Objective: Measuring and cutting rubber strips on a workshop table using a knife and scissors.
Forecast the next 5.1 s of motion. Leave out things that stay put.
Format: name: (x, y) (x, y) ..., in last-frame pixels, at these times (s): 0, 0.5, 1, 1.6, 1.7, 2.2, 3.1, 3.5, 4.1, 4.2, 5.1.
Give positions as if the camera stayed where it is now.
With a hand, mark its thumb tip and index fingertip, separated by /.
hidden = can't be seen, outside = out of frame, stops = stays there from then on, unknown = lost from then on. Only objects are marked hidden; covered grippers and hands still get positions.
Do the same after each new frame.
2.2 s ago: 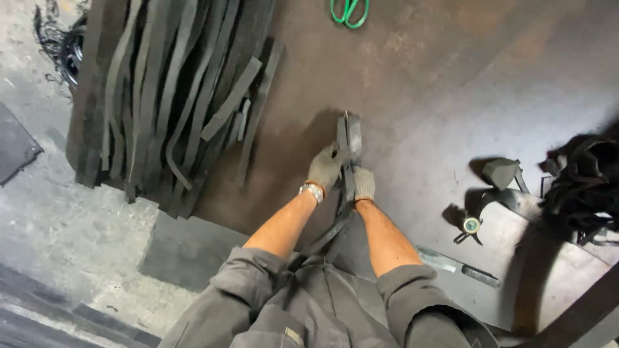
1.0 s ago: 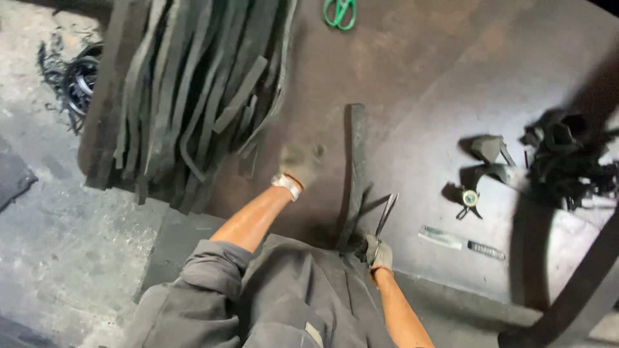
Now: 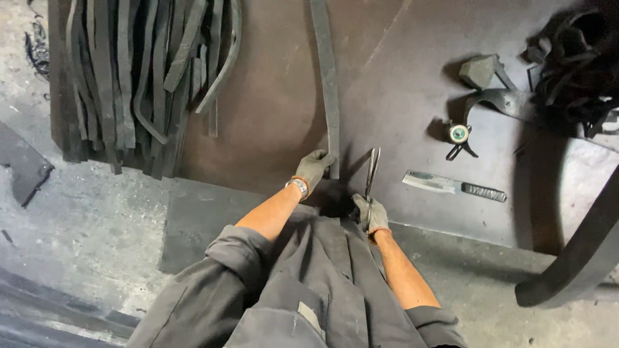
metal scissors: (369, 184) (370, 183) (364, 186) (363, 188) (368, 188) (366, 189) (372, 193) (367, 196) (364, 197) (361, 196) (357, 196)
wide dark rubber strip: (329, 82) (341, 133) (301, 118) (330, 98) (331, 103) (329, 101) (353, 93) (354, 101) (361, 107) (357, 108) (363, 110)
left hand: (333, 155)/(333, 157) (312, 94)/(325, 114) (327, 175)/(314, 177) (332, 175)/(322, 164) (333, 178)/(318, 169) (341, 183)/(321, 172) (346, 185)/(335, 165) (349, 182)/(336, 173) (361, 178)/(348, 170) (357, 177)/(349, 170) (355, 173)/(351, 164)
right hand: (356, 199)/(357, 201) (357, 198)/(356, 205) (354, 202)/(359, 203) (352, 203)/(359, 208) (353, 202)/(359, 210) (354, 205)/(358, 207) (359, 208)/(362, 213) (358, 222)/(353, 208) (352, 216)/(352, 210) (351, 212)/(354, 211) (346, 207)/(351, 208)

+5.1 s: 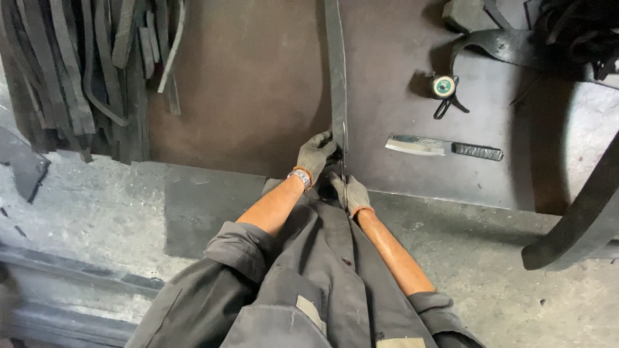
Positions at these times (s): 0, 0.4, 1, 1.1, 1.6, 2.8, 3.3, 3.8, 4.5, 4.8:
left hand: (335, 143)/(332, 133) (335, 144)/(330, 134) (335, 140)/(328, 127) (336, 143)/(330, 128) (339, 142)/(331, 128) (338, 139)/(328, 123) stops
right hand: (332, 179)/(339, 180) (334, 179)/(342, 181) (337, 182)/(343, 184) (336, 181)/(343, 184) (332, 178)/(339, 181) (336, 178)/(341, 183) (336, 178)/(342, 184) (338, 170)/(344, 178) stops

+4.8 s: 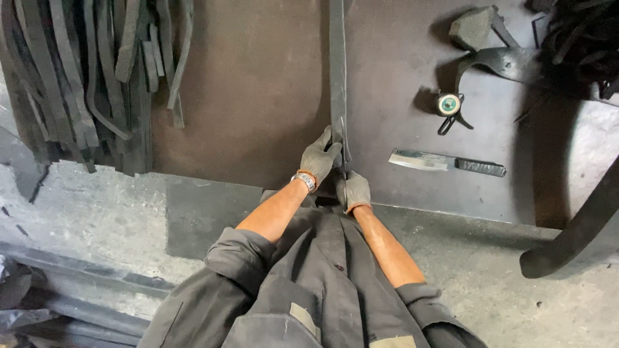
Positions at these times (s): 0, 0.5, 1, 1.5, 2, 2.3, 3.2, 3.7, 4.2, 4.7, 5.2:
wide dark rubber strip: (338, 79) (336, 79) (338, 85) (338, 86) (340, 90) (340, 90) (338, 91) (341, 99) (340, 97) (337, 108) (336, 102)
left hand: (339, 146)/(329, 126) (335, 132)/(325, 115) (339, 139)/(330, 120) (337, 137)/(328, 119) (340, 144)/(332, 124) (340, 133)/(333, 119) (337, 136)/(333, 128) (339, 140)/(329, 120) (339, 135)/(329, 115) (334, 138)/(326, 121) (336, 131)/(327, 113)
right hand: (339, 174)/(342, 178) (335, 174)/(341, 179) (340, 172)/(343, 175) (338, 175)/(342, 174) (341, 172)/(344, 171) (340, 167)/(341, 162) (338, 165)/(344, 166) (337, 165)/(343, 159) (338, 165)/(343, 165) stops

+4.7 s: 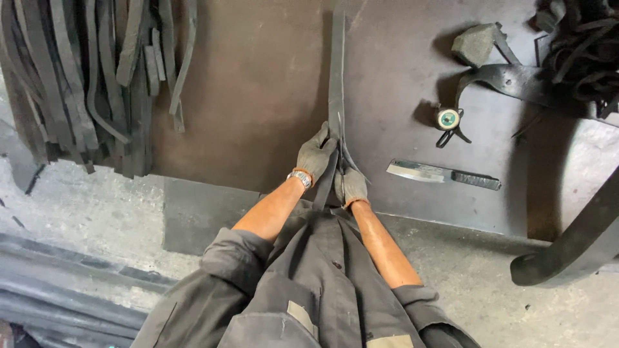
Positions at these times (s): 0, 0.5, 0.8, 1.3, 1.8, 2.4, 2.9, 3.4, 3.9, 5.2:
metal scissors: (341, 155) (341, 151) (337, 148) (343, 151) (339, 152) (345, 147) (345, 147) (342, 148) (344, 150) (346, 136)
wide dark rubber strip: (336, 110) (334, 104) (330, 103) (335, 114) (334, 113) (339, 117) (339, 119) (336, 126) (341, 127) (342, 126)
left hand: (332, 141)/(324, 122) (334, 133)/(325, 115) (330, 126)/(320, 108) (333, 136)/(324, 115) (331, 125)/(324, 107) (336, 132)/(329, 113) (336, 119)/(329, 101) (334, 133)/(327, 113) (338, 114)/(331, 99) (338, 110)/(331, 92)
right hand: (335, 166)/(339, 164) (334, 165)/(338, 167) (331, 165)/(337, 167) (335, 163)/(340, 158) (332, 165)/(338, 168) (336, 160)/(340, 161) (339, 163)/(343, 167) (335, 163)/(340, 164) (337, 161)/(341, 163) (344, 155)/(347, 153)

